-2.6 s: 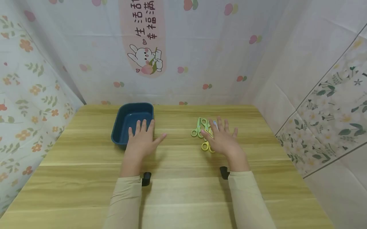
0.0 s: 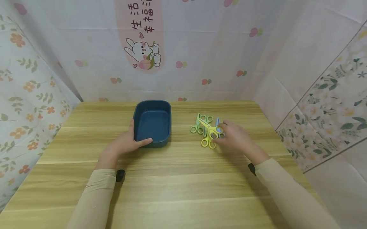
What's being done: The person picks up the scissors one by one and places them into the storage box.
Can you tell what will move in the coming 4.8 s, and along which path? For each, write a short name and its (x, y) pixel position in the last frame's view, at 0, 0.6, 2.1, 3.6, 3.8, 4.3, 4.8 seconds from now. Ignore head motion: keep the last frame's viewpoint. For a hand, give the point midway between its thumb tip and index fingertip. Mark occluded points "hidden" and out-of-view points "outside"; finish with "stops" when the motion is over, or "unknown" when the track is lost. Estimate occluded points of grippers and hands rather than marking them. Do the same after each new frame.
yellow scissors: (210, 128) (194, 116) (153, 121) (149, 135) stops
right hand: (218, 134) (200, 121) (161, 127) (163, 131) (166, 127) (181, 123) (196, 122)

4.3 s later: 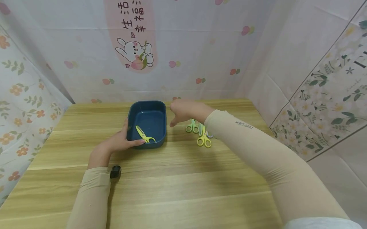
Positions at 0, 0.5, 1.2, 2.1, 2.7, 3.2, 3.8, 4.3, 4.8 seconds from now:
light blue scissors: (210, 134) (210, 134) (210, 134) (213, 128) (213, 127) (215, 127) (216, 125) (214, 114) (204, 103)
right hand: (176, 122) (191, 121) (203, 128) (216, 137) (215, 133) (220, 136) (222, 134) (219, 121) (209, 110)

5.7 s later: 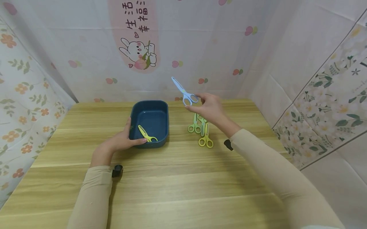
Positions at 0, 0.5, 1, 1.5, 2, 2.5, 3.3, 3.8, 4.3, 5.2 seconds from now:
light blue scissors: (185, 94) (169, 90) (153, 96) (146, 111) (148, 125) (152, 127) (151, 131) stops
right hand: (190, 101) (173, 98) (159, 104) (153, 115) (155, 129) (159, 132) (159, 126) (163, 116) (169, 109) (192, 117)

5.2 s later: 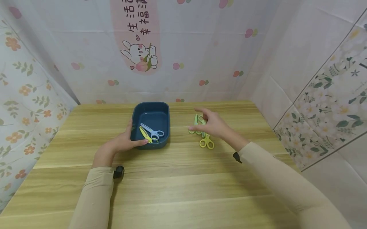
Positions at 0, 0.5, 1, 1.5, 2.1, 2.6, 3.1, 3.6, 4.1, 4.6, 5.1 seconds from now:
yellow scissors: (206, 140) (206, 140) (206, 140) (211, 136) (213, 135) (212, 133) (215, 134) (212, 126) (203, 121) (186, 114) (167, 108)
right hand: (193, 118) (204, 132) (210, 141) (219, 139) (217, 144) (215, 145) (220, 144) (216, 132) (207, 125) (191, 117) (172, 113)

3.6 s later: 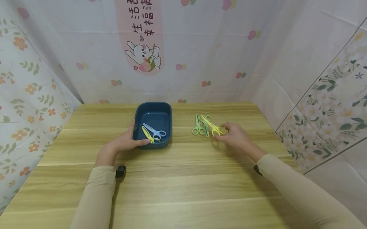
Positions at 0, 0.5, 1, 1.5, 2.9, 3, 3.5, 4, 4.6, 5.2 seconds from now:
yellow scissors: (214, 127) (205, 121) (189, 114) (170, 108) hidden hidden (153, 130) stops
right hand: (218, 132) (209, 126) (194, 118) (175, 113) (152, 119) (154, 119) (152, 105) (161, 104) (187, 104) (211, 120)

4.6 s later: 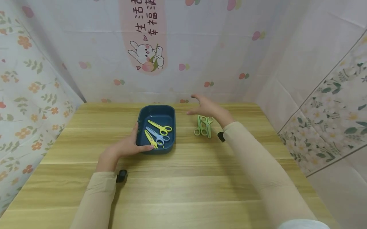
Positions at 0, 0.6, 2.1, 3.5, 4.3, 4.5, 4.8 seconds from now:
light green scissors: (208, 126) (209, 127) (210, 133) (213, 134) (216, 133) (217, 131) (213, 123)
light green scissors: (200, 127) (200, 127) (196, 124) (199, 119) stops
right hand: (190, 104) (214, 120) (218, 142) (218, 133) (221, 138) (222, 135) (220, 125)

